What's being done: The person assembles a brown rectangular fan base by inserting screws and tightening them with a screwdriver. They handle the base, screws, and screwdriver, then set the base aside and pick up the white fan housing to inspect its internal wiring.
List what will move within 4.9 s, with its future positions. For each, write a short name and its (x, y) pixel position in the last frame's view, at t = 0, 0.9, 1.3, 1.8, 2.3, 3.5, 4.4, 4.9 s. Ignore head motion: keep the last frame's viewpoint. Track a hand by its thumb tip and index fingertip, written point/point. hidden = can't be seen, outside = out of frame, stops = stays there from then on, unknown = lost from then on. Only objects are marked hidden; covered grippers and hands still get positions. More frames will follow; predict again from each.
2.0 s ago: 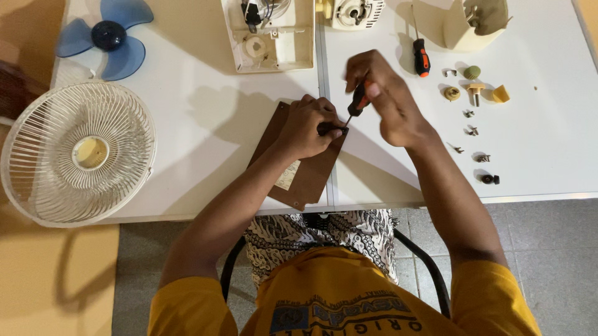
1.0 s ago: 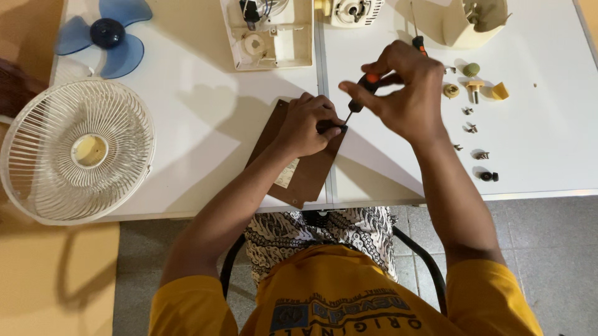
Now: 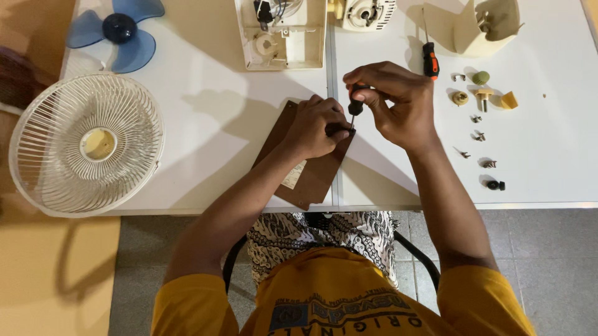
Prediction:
brown rectangular base plate: (304, 161) (305, 159) (303, 157) (302, 158) (305, 144) (332, 116) (323, 122) (332, 124)
black and orange screwdriver: (357, 101) (410, 58) stops
small black rubber foot: (492, 185) (492, 185) (492, 185) (492, 185) (492, 185) (492, 185) (492, 185) (534, 190)
left hand: (346, 137)/(346, 129) (345, 136)/(348, 115) (345, 137)/(347, 123) (343, 137)/(348, 116) (333, 181)/(283, 124) (311, 111)/(296, 81) (370, 119)/(371, 109) (514, 201)/(525, 183)
right hand: (352, 89)/(351, 79) (421, 71)/(432, 62) (412, 72)/(418, 69) (401, 72)/(416, 62) (313, 103)/(301, 96) (369, 145)/(372, 151) (397, 149)/(406, 150) (545, 200)/(547, 191)

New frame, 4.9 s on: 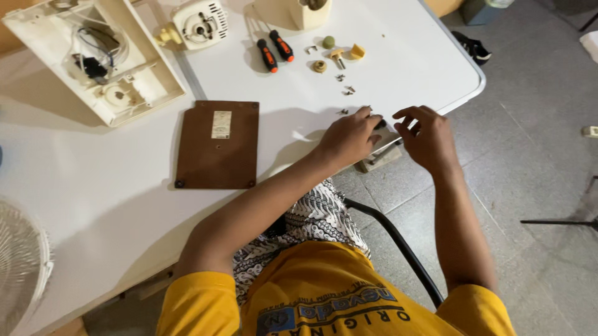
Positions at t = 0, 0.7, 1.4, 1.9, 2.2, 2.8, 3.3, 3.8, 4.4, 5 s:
small black rubber foot: (379, 124) (326, 117) (174, 185) (187, 176) (190, 173) (187, 173) (187, 171) (193, 171) (196, 170) (201, 176)
left hand: (378, 138)/(378, 120) (327, 125)/(325, 116) (195, 181)/(189, 190) (205, 179)/(198, 182) (204, 176)/(200, 180) (203, 174)/(201, 182) (205, 170)/(204, 175) (209, 169)/(211, 174) (211, 172)/(210, 174) (216, 174)/(212, 177)
right hand: (398, 126)/(396, 118) (339, 119)/(338, 116) (206, 176)/(199, 168) (209, 167)/(207, 163) (214, 163)/(212, 161) (210, 169)/(205, 161) (211, 163)/(207, 153) (218, 167)/(209, 161) (215, 164)/(216, 156) (243, 153)/(238, 147)

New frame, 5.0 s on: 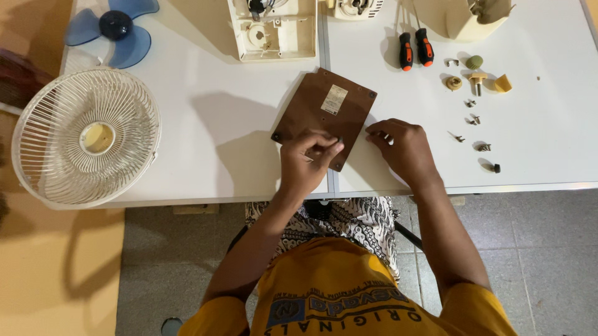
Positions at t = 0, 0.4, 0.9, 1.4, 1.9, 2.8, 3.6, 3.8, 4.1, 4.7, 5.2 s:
brown rectangular base plate: (324, 116) (324, 116) (324, 116) (326, 116) (327, 111) (320, 113) (324, 85) (321, 81) (313, 84) (309, 95) (321, 91)
small black rubber foot: (338, 141) (335, 150) (337, 150) (339, 150) (342, 150) (342, 145) (316, 124) (314, 126) (308, 131) (307, 138) (318, 137)
left hand: (339, 145)/(333, 145) (336, 154)/(332, 148) (340, 163)/(330, 127) (322, 169)/(320, 150) (327, 151)/(325, 143) (323, 145)/(322, 137) (322, 134)/(310, 121) (319, 136)/(308, 126) (312, 137)/(301, 128) (314, 143)/(303, 136) (326, 143)/(313, 135)
right hand: (370, 137)/(368, 129) (367, 138)/(367, 132) (350, 155)/(344, 145) (351, 154)/(346, 144) (350, 149)/(347, 138) (349, 154)/(346, 138) (324, 123)/(327, 106) (318, 126)/(320, 111) (323, 136)/(316, 120) (375, 140)/(375, 135) (352, 137)/(348, 128)

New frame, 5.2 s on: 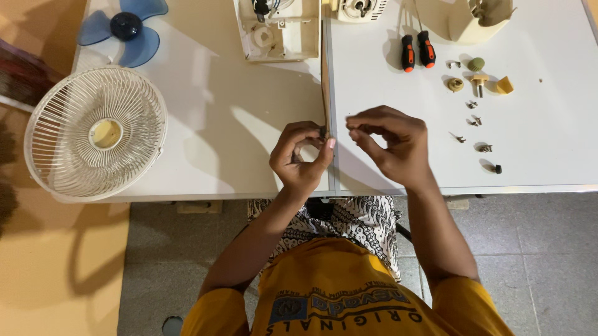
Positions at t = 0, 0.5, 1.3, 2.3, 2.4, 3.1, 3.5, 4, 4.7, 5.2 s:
small black rubber foot: (323, 133) (332, 133) (335, 134) (331, 131) stops
small metal screw: (349, 124) (338, 131) (341, 134) (337, 131) stops
right hand: (356, 134)/(352, 125) (343, 137)/(342, 125) (345, 136)/(347, 130) (341, 136)/(343, 125) (340, 137)/(340, 128) (337, 135)/(340, 128) (337, 134)/(338, 126) (336, 133)/(338, 127) (337, 127)/(338, 128) (339, 132)/(337, 130)

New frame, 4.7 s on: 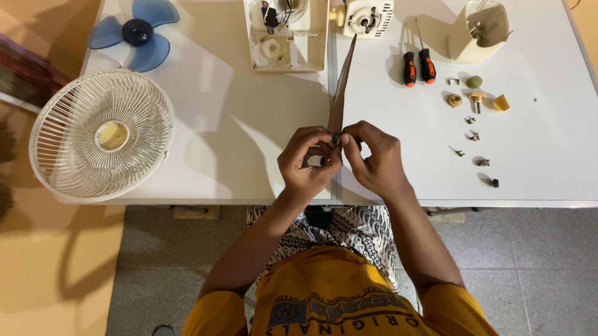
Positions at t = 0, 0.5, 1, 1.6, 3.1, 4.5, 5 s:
brown rectangular base plate: (340, 95) (340, 95) (341, 96) (344, 95) (343, 127) (341, 123) (341, 122)
black and orange screwdriver: (409, 66) (409, 66) (409, 66) (409, 66) (413, 67) (399, 126) (394, 133)
small black rubber foot: (335, 138) (335, 139) (336, 139) (337, 138) (365, 168) stops
left hand: (338, 147)/(329, 133) (337, 148)/(329, 135) (338, 148)/(330, 135) (340, 149)/(331, 135) (369, 175)/(365, 160) (363, 172)/(362, 160) (363, 171)/(362, 162)
right hand: (344, 135)/(344, 136) (346, 140)/(344, 138) (349, 135)/(348, 135) (350, 143)/(350, 141) (410, 78)/(425, 76) (393, 133)/(403, 111) (407, 124)/(397, 109)

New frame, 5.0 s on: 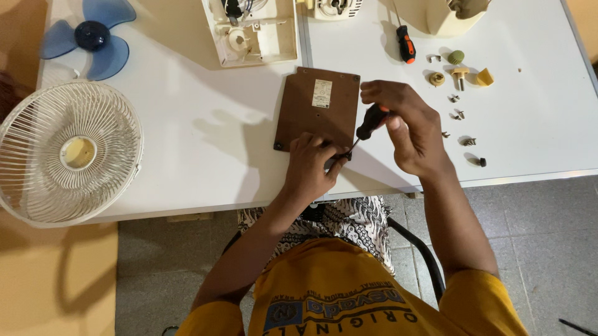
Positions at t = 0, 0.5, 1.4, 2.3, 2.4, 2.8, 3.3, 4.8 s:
black and orange screwdriver: (370, 123) (372, 122) (369, 122) (365, 126) (362, 131) (365, 127) (395, 131) (390, 48)
right hand: (383, 113)/(371, 98) (387, 114)/(370, 101) (367, 112)/(378, 102) (373, 128)/(379, 114) (364, 125)/(369, 114) (368, 124)/(379, 116) (395, 131)/(406, 111) (350, 93)/(362, 82)

